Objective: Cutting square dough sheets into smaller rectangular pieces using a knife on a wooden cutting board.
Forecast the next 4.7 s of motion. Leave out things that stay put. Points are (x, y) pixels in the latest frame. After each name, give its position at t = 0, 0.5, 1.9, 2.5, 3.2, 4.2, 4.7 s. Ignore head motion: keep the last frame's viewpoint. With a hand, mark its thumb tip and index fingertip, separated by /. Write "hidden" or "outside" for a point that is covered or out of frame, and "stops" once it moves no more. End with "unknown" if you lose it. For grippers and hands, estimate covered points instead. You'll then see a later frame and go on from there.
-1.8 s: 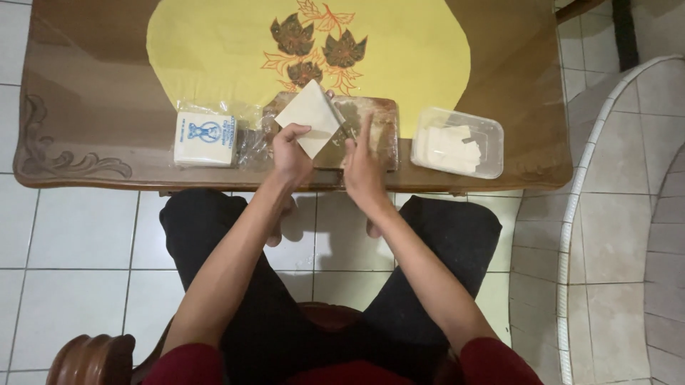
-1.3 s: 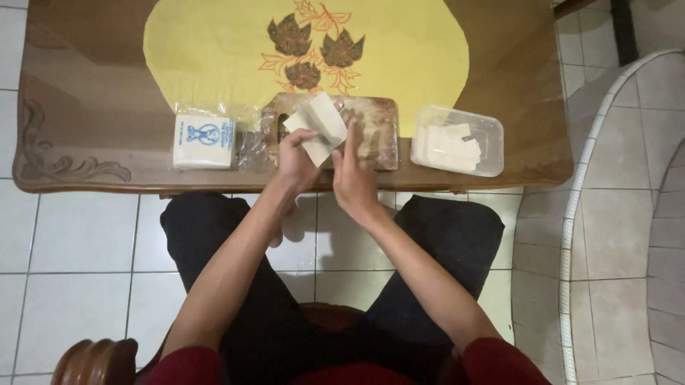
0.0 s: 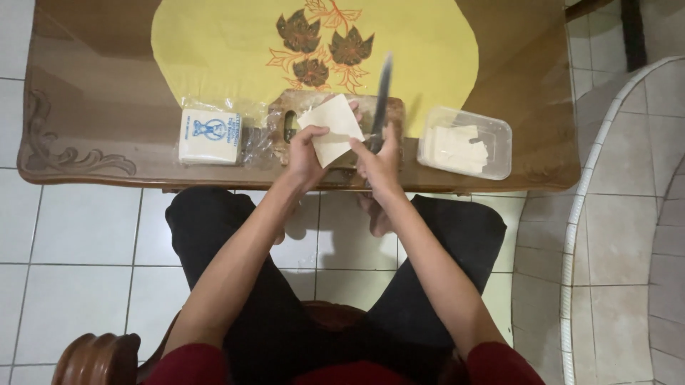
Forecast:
square stack of dough sheets: (331, 128) (348, 131) (316, 109) (322, 113) (322, 113) (329, 125) (320, 125)
dark-handled kitchen knife: (379, 118) (405, 92) (327, 142) (330, 132) (342, 127) (365, 102) (353, 125)
left hand: (333, 118)/(344, 101) (343, 133)/(356, 129) (319, 110)/(329, 88) (322, 130)/(333, 115) (322, 126)/(335, 109) (329, 128)/(337, 115) (318, 122)/(330, 112)
right hand: (353, 140)/(388, 120) (369, 112)/(408, 80) (337, 143)/(349, 114) (331, 133)/(352, 97) (340, 122)/(366, 91) (358, 114)/(365, 101) (360, 119)/(374, 102)

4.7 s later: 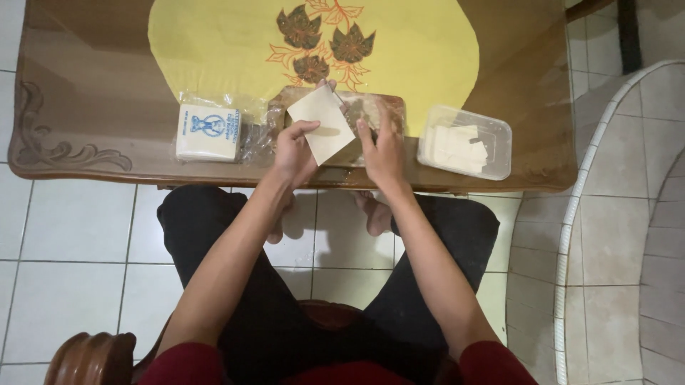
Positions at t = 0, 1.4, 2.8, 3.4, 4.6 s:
dark-handled kitchen knife: (354, 124) (354, 108) (351, 128) (337, 133) (346, 127)
left hand: (319, 120)/(331, 110) (318, 117)/(330, 102) (318, 119)/(331, 79) (332, 134)/(339, 109) (333, 127)/(339, 101)
right hand: (362, 118)/(376, 101) (359, 118)/(356, 111) (355, 133)/(377, 96) (348, 131)/(364, 92) (359, 130)/(373, 104)

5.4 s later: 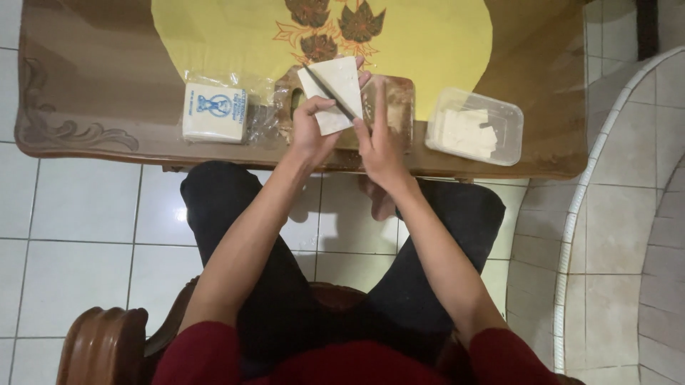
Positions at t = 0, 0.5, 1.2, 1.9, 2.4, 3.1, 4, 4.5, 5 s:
square stack of dough sheets: (332, 95) (324, 97) (327, 98) (324, 97) (319, 95) (320, 96) (319, 93) stops
dark-handled kitchen knife: (346, 111) (341, 113) (353, 95) (347, 103) (325, 110) (340, 104) stops
left hand: (336, 104)/(345, 62) (331, 105)/(336, 59) (330, 108)/(334, 83) (328, 107)/(332, 84) (322, 100)/(329, 74) (324, 105)/(325, 84) (324, 102)/(326, 78) (323, 105)/(326, 90) (321, 104)/(325, 87)
right hand: (355, 117)/(379, 80) (350, 114)/(379, 74) (369, 102)/(395, 66) (357, 108)/(379, 70) (342, 117)/(355, 80) (349, 106)/(369, 68) (345, 109)/(364, 79) (345, 100)/(373, 64) (344, 107)/(366, 75)

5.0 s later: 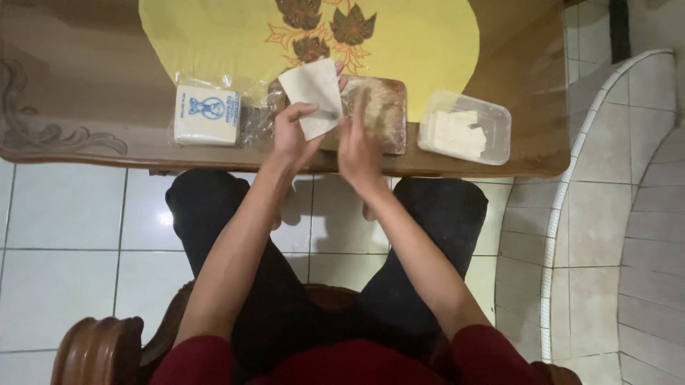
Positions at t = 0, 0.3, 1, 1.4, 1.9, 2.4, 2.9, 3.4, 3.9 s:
square stack of dough sheets: (312, 97) (314, 99) (320, 100) (332, 99) (332, 102) (331, 103) (309, 108) (321, 95) (324, 90)
dark-handled kitchen knife: (335, 117) (332, 119) (336, 117) (361, 90) (351, 100) (353, 82) (350, 91) (343, 84) (341, 80)
left hand: (315, 111)/(319, 94) (318, 109)/(322, 95) (319, 118)/(324, 107) (340, 108)/(346, 97) (336, 116)/(340, 107) (341, 110)/(345, 99) (313, 113)/(316, 99) (332, 113)/(332, 96) (330, 99)/(336, 91)
right hand: (340, 115)/(362, 83) (337, 118)/(358, 87) (343, 109)/(365, 75) (358, 105)/(387, 78) (359, 97)/(384, 67) (360, 91)/(389, 53) (363, 90)/(380, 51) (352, 80)/(377, 46) (344, 75)/(371, 49)

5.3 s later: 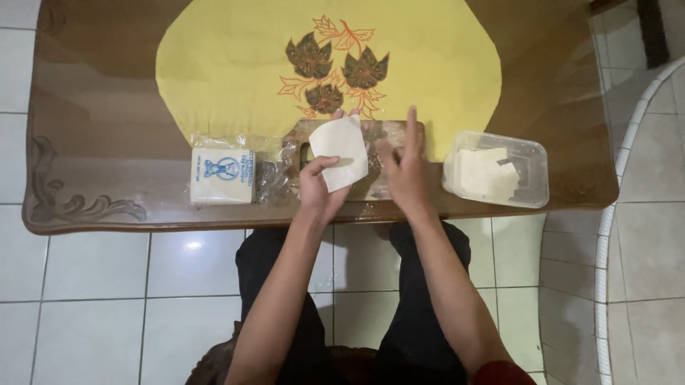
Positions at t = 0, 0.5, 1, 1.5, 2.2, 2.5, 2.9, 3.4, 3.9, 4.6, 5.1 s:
square stack of dough sheets: (339, 152) (337, 152) (340, 145) (339, 146) (337, 145) (336, 148) (337, 148) (334, 145) (337, 147) (335, 143) (365, 146)
dark-handled kitchen knife: (372, 137) (358, 161) (349, 157) (365, 156) (354, 154) (352, 156) (374, 142) (355, 151) (359, 156) (386, 130) (428, 122)
left hand: (339, 159)/(344, 130) (338, 151)/(344, 116) (342, 146)/(349, 116) (341, 156)/(348, 133) (336, 157)/(344, 139) (337, 159)/(343, 141) (336, 158)/(343, 135) (337, 155)/(342, 132) (337, 164)/(343, 147) (337, 146)/(335, 107) (342, 156)/(359, 134)
right hand: (378, 137)/(414, 106) (358, 155)/(392, 116) (353, 151)/(386, 111) (372, 145)/(396, 118) (373, 140)/(403, 107) (374, 139)/(399, 106) (380, 139)/(402, 113) (361, 146)/(385, 111) (369, 138)/(397, 103) (366, 147)/(374, 156) (391, 136)/(416, 108)

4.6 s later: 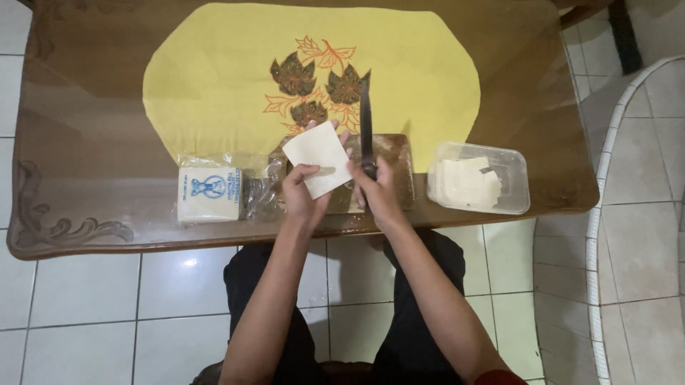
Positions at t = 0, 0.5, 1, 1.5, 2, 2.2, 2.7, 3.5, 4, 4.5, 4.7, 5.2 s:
square stack of dough sheets: (318, 158) (348, 159) (321, 157) (314, 151) (319, 151) (317, 151) (321, 151) (321, 153) (324, 153) (315, 152) stops
dark-handled kitchen knife: (366, 144) (407, 135) (383, 132) (338, 165) (339, 166) (343, 166) (348, 166) (352, 155) (342, 168) (352, 156) (340, 165) (356, 157)
left hand: (319, 161)/(317, 123) (326, 170)/(343, 148) (328, 152)/(326, 151) (326, 158)/(318, 146) (328, 167)/(325, 159) (325, 168)/(320, 158) (332, 164)/(328, 158) (348, 186)/(340, 169) (338, 187)/(330, 169) (342, 186)/(333, 169) (326, 177)/(323, 169) (340, 180)/(331, 170)
right hand: (348, 161)/(356, 169) (372, 149)/(395, 121) (368, 150)/(391, 122) (341, 160)/(366, 126) (343, 165)/(370, 122) (344, 165)/(372, 122) (350, 170)/(376, 127) (355, 159)/(378, 127) (346, 172)/(361, 143) (356, 158)/(377, 131) (344, 169)/(363, 135) (360, 161)/(378, 125)

